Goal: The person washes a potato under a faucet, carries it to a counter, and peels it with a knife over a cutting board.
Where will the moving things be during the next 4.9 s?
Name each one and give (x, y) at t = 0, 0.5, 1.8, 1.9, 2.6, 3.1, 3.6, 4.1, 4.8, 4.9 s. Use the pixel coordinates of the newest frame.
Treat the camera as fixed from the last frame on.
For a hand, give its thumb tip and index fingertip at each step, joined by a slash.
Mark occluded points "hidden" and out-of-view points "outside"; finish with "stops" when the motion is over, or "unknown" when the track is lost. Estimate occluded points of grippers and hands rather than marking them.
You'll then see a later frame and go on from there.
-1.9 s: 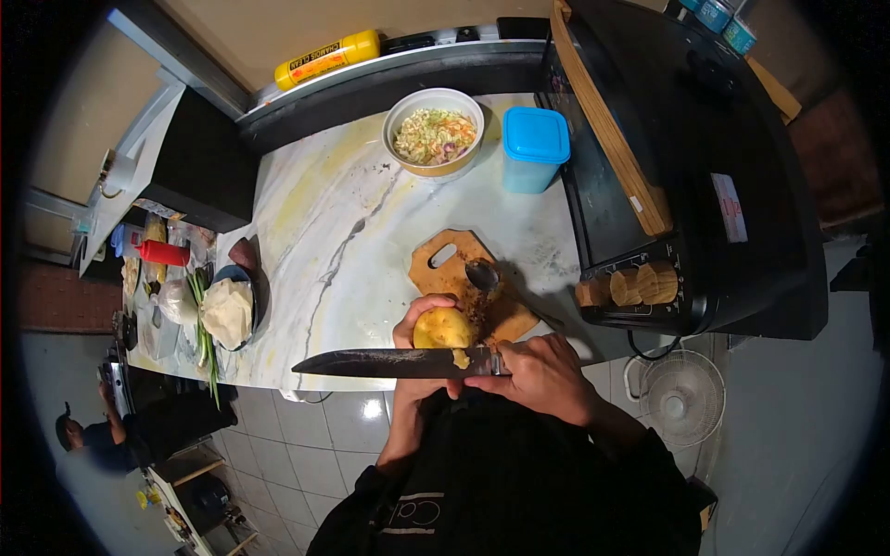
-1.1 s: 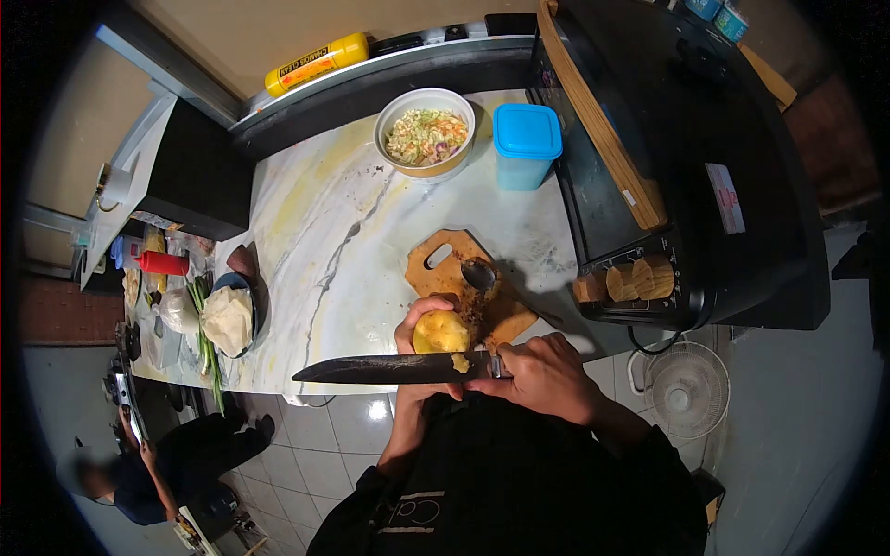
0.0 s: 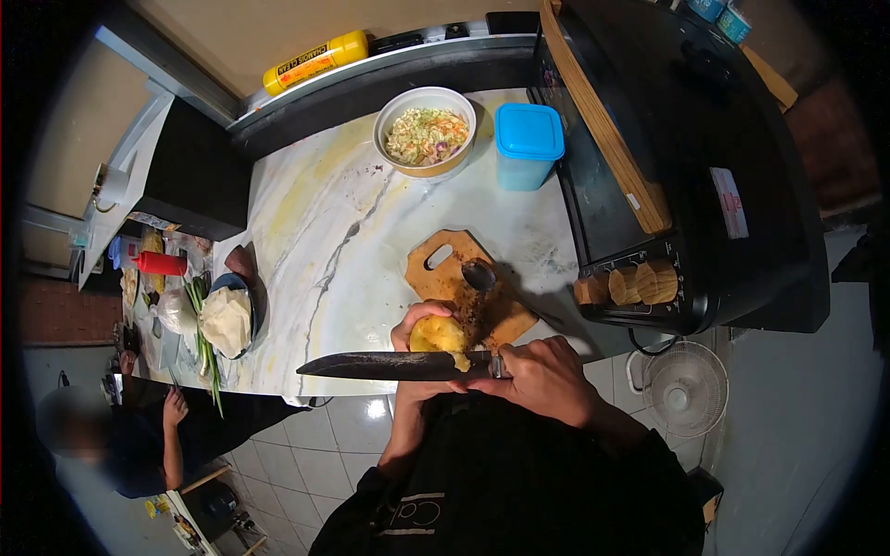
yellow potato: (437, 338) (436, 335) (435, 325) (436, 325) (438, 320) stops
large kitchen knife: (419, 366) (420, 356) (422, 352) (423, 350) (420, 344) stops
left hand: (467, 396)/(445, 309) (467, 371)/(444, 312) (466, 388)/(438, 301) (466, 385)/(438, 302) (456, 389)/(439, 300) (467, 374)/(437, 313) (466, 369)/(432, 319) (461, 363)/(428, 310) (445, 376)/(439, 291) (446, 368)/(440, 291)
right hand: (474, 389)/(510, 365) (472, 378)/(517, 365) (475, 376)/(510, 355) (473, 375)/(508, 354) (470, 370)/(505, 346) (472, 371)/(513, 355) (472, 368)/(513, 355) (473, 365)/(513, 351) (473, 370)/(514, 358) (470, 373)/(510, 360)

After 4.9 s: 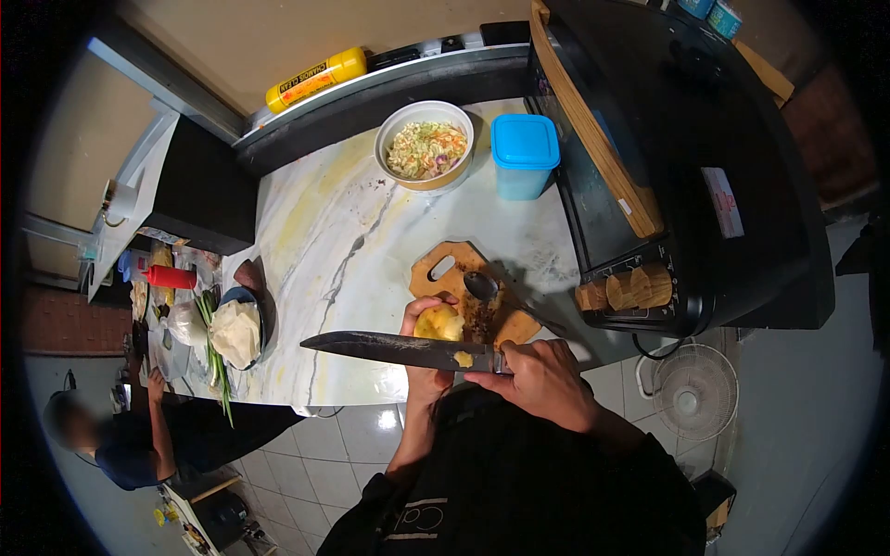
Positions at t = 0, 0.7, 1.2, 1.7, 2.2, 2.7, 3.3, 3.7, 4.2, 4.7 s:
yellow potato: (439, 327) (436, 323) (438, 323) (443, 324) (447, 325) (445, 323) (450, 314) (453, 315) (439, 305) (439, 315)
large kitchen knife: (419, 352) (423, 349) (417, 353) (418, 356) (415, 357) (415, 354) (413, 341) (412, 341) (435, 333) (419, 346)
left hand: (444, 375)/(440, 301) (449, 375)/(432, 300) (437, 385)/(438, 296) (440, 383)/(441, 291) (432, 389)/(445, 295) (435, 371)/(442, 289) (428, 372)/(441, 289) (426, 367)/(444, 284) (417, 309)/(428, 278) (415, 381)/(423, 287)
right hand: (470, 380)/(509, 367) (472, 379)/(511, 367) (469, 382)/(509, 367) (469, 380)/(505, 366) (467, 385)/(507, 369) (467, 384)/(506, 370) (464, 373)/(497, 353) (464, 374)/(497, 355) (484, 365)/(515, 353) (467, 372)/(505, 354)

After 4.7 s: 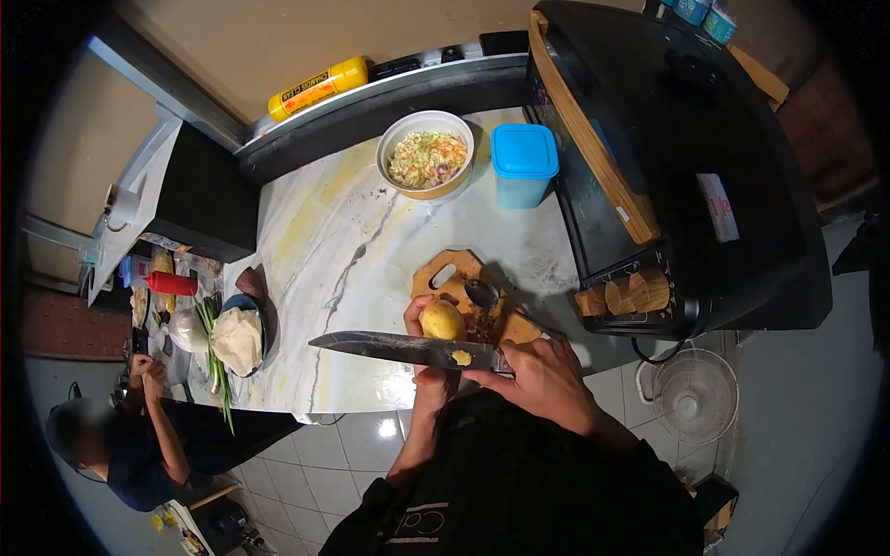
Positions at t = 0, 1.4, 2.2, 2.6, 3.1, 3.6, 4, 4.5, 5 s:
yellow potato: (442, 321) (449, 330) (446, 331) (445, 332) (446, 333) (453, 332) (450, 333) (446, 334) (454, 336)
left hand: (419, 386)/(426, 294) (446, 378)/(445, 306) (452, 374)/(439, 312) (448, 363)/(443, 314) (449, 372)/(443, 294) (456, 367)/(456, 305) (456, 363)/(453, 307) (457, 367)/(447, 313) (468, 383)/(460, 311)

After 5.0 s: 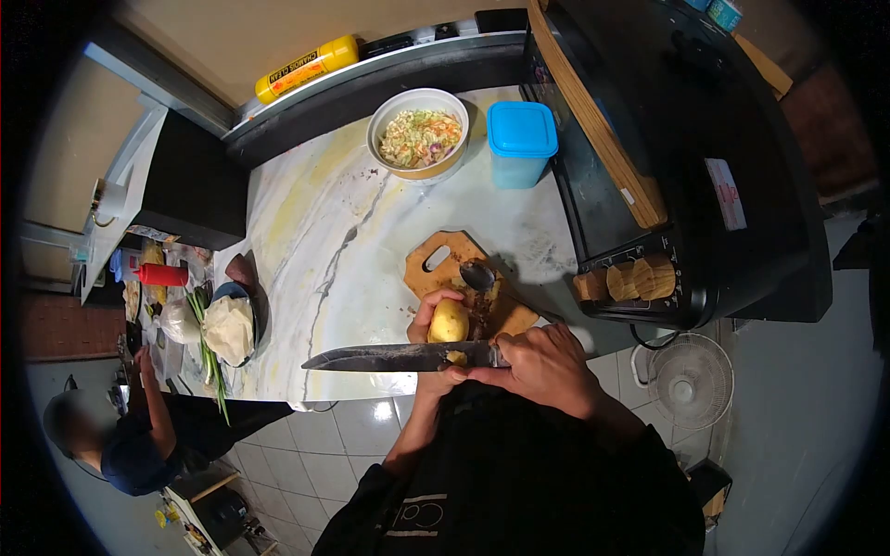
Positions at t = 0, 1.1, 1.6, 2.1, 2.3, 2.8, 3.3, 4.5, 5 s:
large kitchen knife: (420, 357) (421, 352) (424, 349) (424, 349) (425, 349) (424, 344) (430, 330) (447, 272) (435, 295)
left hand: (464, 373)/(455, 296) (469, 364)/(453, 304) (466, 351)/(451, 309) (472, 348)/(454, 315) (470, 343)/(453, 314) (471, 355)/(457, 308) (454, 357)/(452, 293) (437, 315)/(437, 283) (381, 304)/(420, 282)
right hand: (473, 376)/(512, 356) (469, 373)/(512, 358) (471, 372)/(513, 355) (471, 371)/(516, 353) (471, 368)/(514, 352) (475, 365)/(508, 343) (477, 354)/(511, 342) (496, 317)/(520, 331) (485, 336)/(492, 319)

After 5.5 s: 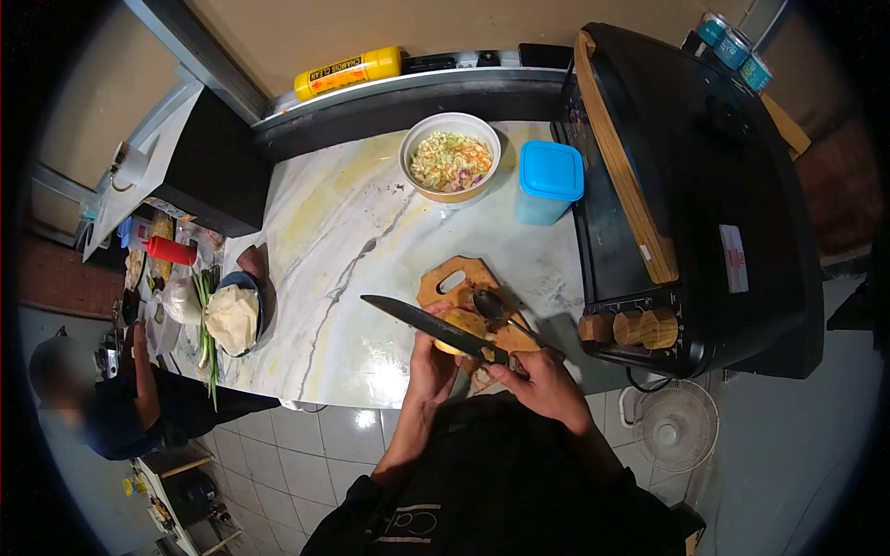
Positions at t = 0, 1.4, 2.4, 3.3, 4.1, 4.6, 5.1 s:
yellow potato: (459, 331) (476, 330) (479, 332) (480, 333) (485, 331) stops
large kitchen knife: (448, 332) (457, 349) (448, 363) (447, 361) (445, 362) stops
left hand: (431, 319)/(448, 304) (468, 367)/(466, 308) (482, 388)/(475, 310) (493, 391)/(471, 316) (494, 395)/(478, 314) stops
right hand: (490, 368)/(504, 363) (501, 375)/(533, 376) (492, 385)/(520, 376) (494, 385)/(521, 373) (494, 387)/(523, 375) (485, 389)/(510, 374) (485, 387)/(517, 375)

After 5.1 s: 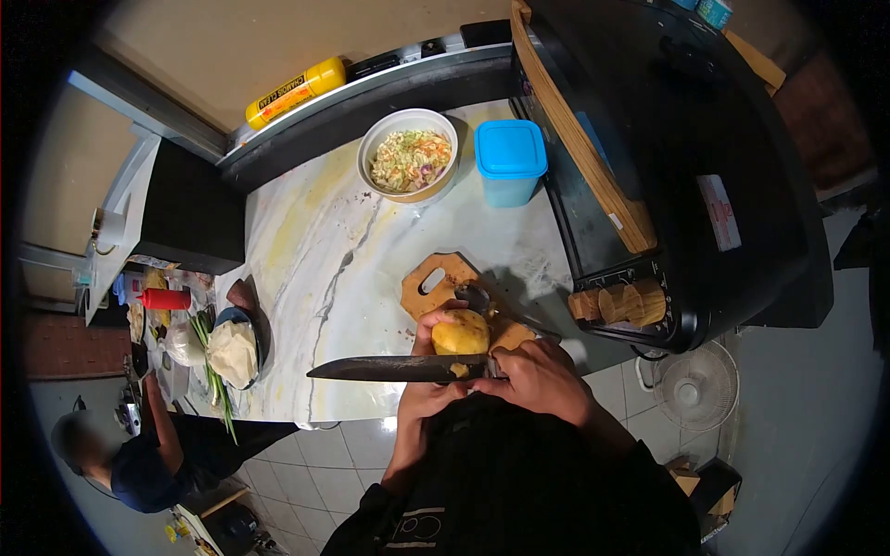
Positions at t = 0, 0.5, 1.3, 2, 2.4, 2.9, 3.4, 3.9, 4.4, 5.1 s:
yellow potato: (460, 334) (456, 331) (447, 331) (447, 333) (445, 335) (447, 336) (444, 338) (443, 339) (435, 338) (439, 348)
left hand: (470, 396)/(452, 314) (475, 396)/(447, 313) (469, 391)/(434, 314) (470, 391)/(435, 321) (470, 388)/(433, 319) (470, 403)/(433, 316) (471, 400)/(433, 318) (473, 398)/(431, 320) (467, 382)/(418, 310) (474, 389)/(432, 324)

